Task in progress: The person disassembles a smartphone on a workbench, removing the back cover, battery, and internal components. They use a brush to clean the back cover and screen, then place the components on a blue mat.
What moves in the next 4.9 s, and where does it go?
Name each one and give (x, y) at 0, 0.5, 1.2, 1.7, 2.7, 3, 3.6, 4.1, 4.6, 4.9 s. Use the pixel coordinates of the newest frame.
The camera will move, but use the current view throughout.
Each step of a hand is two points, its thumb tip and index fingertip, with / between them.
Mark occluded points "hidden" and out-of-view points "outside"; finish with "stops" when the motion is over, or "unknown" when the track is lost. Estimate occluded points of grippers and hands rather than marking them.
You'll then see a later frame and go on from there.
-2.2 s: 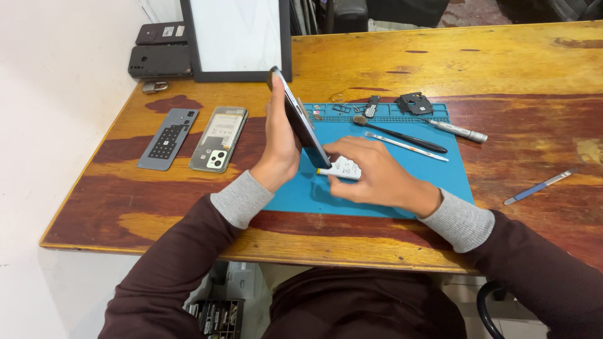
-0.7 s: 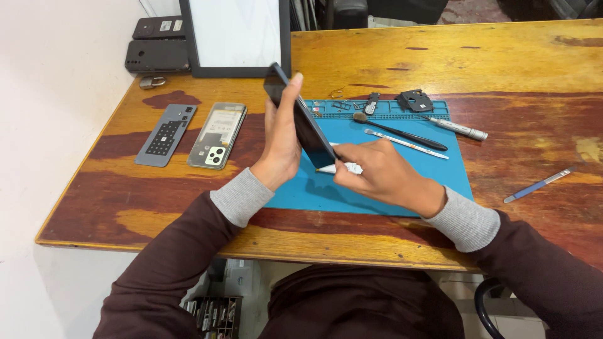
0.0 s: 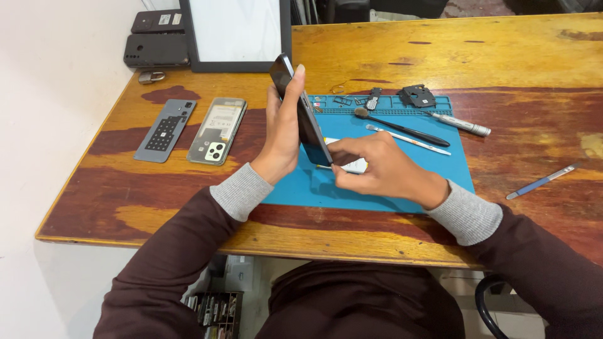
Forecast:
smartphone body with circuit board: (305, 113) (302, 112) (313, 116) (301, 122) (312, 126) (315, 131) stops
black plastic phone frame: hidden hidden (319, 108) (329, 97) (495, 43) (490, 83) (474, 106) (478, 110) (476, 101) (478, 115)
silver precision screwdriver: (461, 124) (461, 124) (461, 124) (461, 124) (461, 124) (461, 124) (461, 124) (455, 115) (496, 72) (506, 88)
left hand: (297, 74)/(298, 88) (287, 76)/(289, 80) (302, 83)/(305, 87) (278, 82)/(323, 88) (282, 81)/(331, 90) (289, 83)/(337, 95) (290, 83)/(339, 94) (293, 82)/(340, 94) (294, 83)/(344, 97) (296, 83)/(344, 98)
right hand: (336, 171)/(324, 154) (338, 162)/(330, 146) (341, 147)/(345, 140) (358, 112)/(361, 111) (523, 63)/(520, 80) (520, 100)/(519, 125) (448, 106)/(469, 98) (451, 99)/(461, 99) (487, 82)/(496, 83) (492, 104)/(508, 109)

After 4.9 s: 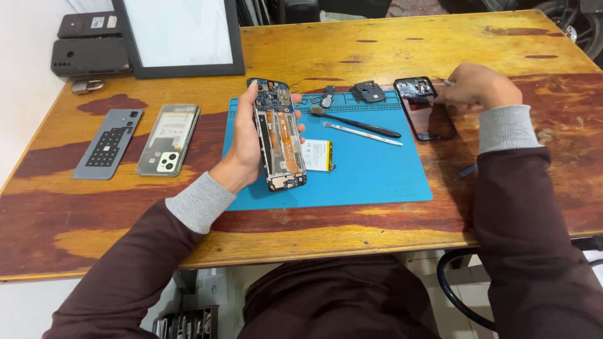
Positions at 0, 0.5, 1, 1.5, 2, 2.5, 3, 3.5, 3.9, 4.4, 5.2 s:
smartphone body with circuit board: (278, 135) (278, 134) (276, 132) (257, 118) (237, 110) (238, 112) (251, 123) (258, 123) (254, 123) (259, 123) (272, 143)
black plastic phone frame: (425, 108) (423, 124) stops
white and yellow phone battery: (316, 154) (316, 154) (316, 154) (316, 154) (316, 154) (311, 155) (423, 87) (418, 96) stops
silver precision screwdriver: (448, 83) (455, 73) (370, 106) (373, 107) (377, 109) (383, 112) stops
flat metal pry tool: (363, 133) (363, 133) (363, 133) (363, 133) (363, 133) (363, 133) (363, 133) (331, 128) (325, 109) (328, 103) (343, 86)
left hand: (250, 84)/(301, 97) (249, 82)/(303, 95) (237, 78)/(311, 83) (206, 72)/(275, 77) (225, 75)/(245, 65) (223, 77)/(248, 67) (242, 82)/(266, 84) (250, 83)/(287, 78) (218, 68)/(285, 84) (225, 70)/(289, 84) (269, 82)/(311, 122)
right hand: (438, 98)/(452, 102) (444, 86)/(458, 83) (375, 114)/(366, 100) (359, 130)/(356, 122) (332, 136)/(334, 122) (312, 155)/(322, 141) (426, 74)/(439, 83) (339, 140)/(340, 128) (327, 117)/(329, 106) (324, 101)/(328, 105) (351, 71)/(346, 82)

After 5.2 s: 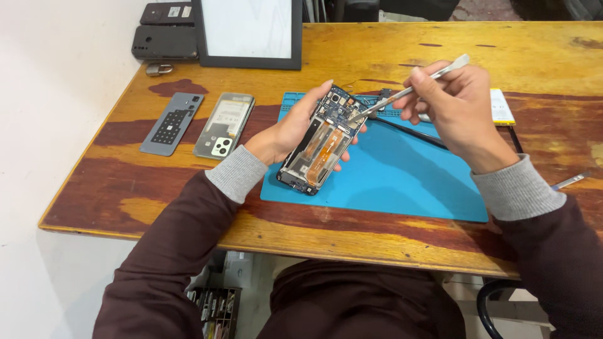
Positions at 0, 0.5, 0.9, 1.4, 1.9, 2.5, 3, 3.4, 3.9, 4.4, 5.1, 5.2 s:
smartphone body with circuit board: (323, 140) (324, 141) (327, 140) (330, 139) (329, 137) (357, 124) (367, 107) (377, 92) (382, 87) (383, 94) (393, 125) (393, 125)
phone display panel: hidden hidden hidden hidden hidden hidden (339, 124) (337, 115) (322, 111) (311, 112) (315, 117) (317, 118)
flat metal pry tool: (410, 89) (400, 90) (400, 91) (396, 95) (423, 95) (381, 133) (392, 122) (396, 117) (408, 113) hidden hidden hidden
left hand: (329, 80)/(365, 123) (331, 82)/(367, 126) (330, 82)/(367, 124) (332, 82)/(368, 122) (328, 80)/(361, 117) (339, 85)/(350, 84) (327, 77)/(346, 75) (318, 72)/(338, 63) (297, 62)/(326, 52) (284, 57)/(330, 61) (284, 57)/(340, 61) (283, 59)/(339, 62)
right hand: (417, 75)/(409, 85) (406, 79)/(396, 91) (404, 78)/(396, 91) (402, 80)/(392, 91) (431, 61)/(415, 87) (337, 166)/(345, 140) (344, 145)/(358, 113) (353, 127)/(367, 103) (355, 128)/(375, 93) (369, 125)/(400, 105) (370, 107)/(391, 83) (353, 134)/(365, 104)

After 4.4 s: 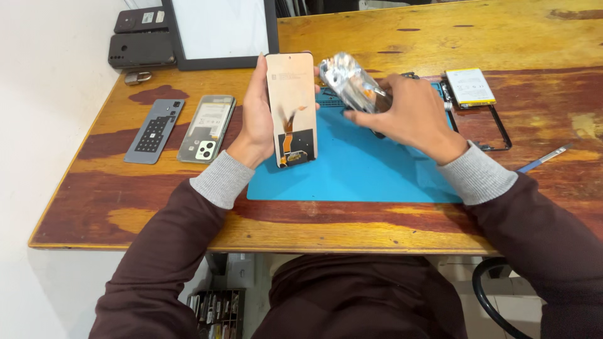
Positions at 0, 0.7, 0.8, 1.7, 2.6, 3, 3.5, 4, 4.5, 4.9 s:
smartphone body with circuit board: (354, 87) (358, 118) stops
phone display panel: (292, 109) (296, 114) (298, 115) (285, 114) (292, 116) (294, 115) (294, 115) (294, 114) (309, 129) (310, 132)
silver precision screwdriver: (430, 105) (430, 105) (430, 105) hidden (416, 103) stops
black cleaning brush: (384, 120) (384, 120) (384, 120) (384, 120) (384, 120) (408, 121) (421, 93) (406, 55) (355, 80) (353, 84)
left hand: (258, 56)/(307, 56) (259, 56)/(317, 55) (258, 57)/(316, 56) (254, 55)/(291, 66) (264, 60)/(312, 62) (265, 59)/(313, 62) (264, 59)/(314, 63) (263, 57)/(321, 62) (270, 64)/(343, 84) (277, 69)/(351, 84)
right hand: (352, 118)/(383, 95) (350, 100)/(369, 74) (334, 129)/(344, 98) (390, 98)/(398, 89) (431, 107)/(433, 96) (411, 129)/(407, 115) (441, 92)/(440, 81) (438, 65)/(444, 56) (396, 94)/(386, 79) (387, 101)/(379, 87)

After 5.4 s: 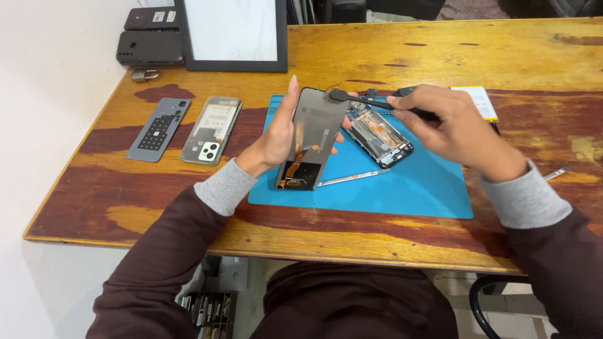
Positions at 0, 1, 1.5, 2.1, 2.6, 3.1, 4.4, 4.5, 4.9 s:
phone display panel: (312, 139) (308, 142) (305, 137) (307, 139) (273, 108) (292, 123) (306, 140) (305, 137) (313, 128)
black cleaning brush: (379, 103) (378, 118) (374, 124) (377, 129) (345, 184) (364, 142) (385, 124) (382, 120) (372, 127)
left hand: (292, 82)/(352, 96) (323, 97)/(328, 116) (316, 92)/(319, 115) (321, 101)/(324, 123) (274, 63)/(284, 82) (300, 78)/(307, 95) (334, 128)/(331, 123) (337, 126)/(326, 128) (350, 134)/(340, 125)
right hand: (397, 119)/(395, 109) (389, 136)/(391, 138) (390, 131)/(391, 127) (395, 135)/(387, 127) (365, 184)/(359, 174) (380, 146)/(394, 145) (402, 124)/(418, 142) (404, 123)/(417, 141) (389, 131)/(402, 148)

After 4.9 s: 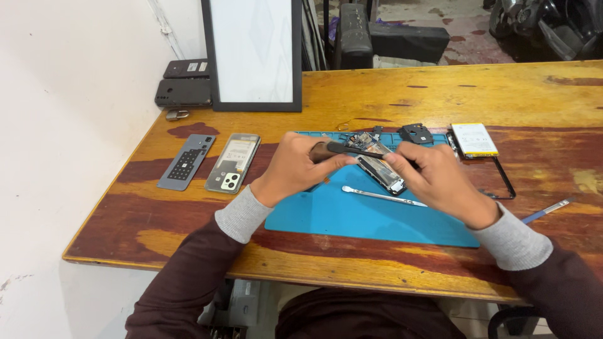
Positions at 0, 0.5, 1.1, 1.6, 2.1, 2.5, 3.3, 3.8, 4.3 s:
black cleaning brush: (373, 154) (369, 155) (374, 143) (353, 163) (351, 203) (347, 179) (350, 203) (347, 197) (347, 198)
left hand: (352, 161)/(343, 153) (348, 163)/(342, 156) (296, 110)/(340, 118) (305, 120)/(323, 141) (293, 120)/(323, 148) (280, 128)/(322, 145) (283, 121)/(325, 147) (272, 109)/(327, 134) (272, 110)/(327, 132)
right hand: (389, 158)/(402, 174) (387, 156)/(401, 172) (387, 157)/(396, 164) (367, 174)/(374, 174) (362, 205)/(371, 195) (362, 189)/(369, 183) (361, 209)/(376, 198) (359, 205)/(371, 192) (359, 205)/(370, 194)

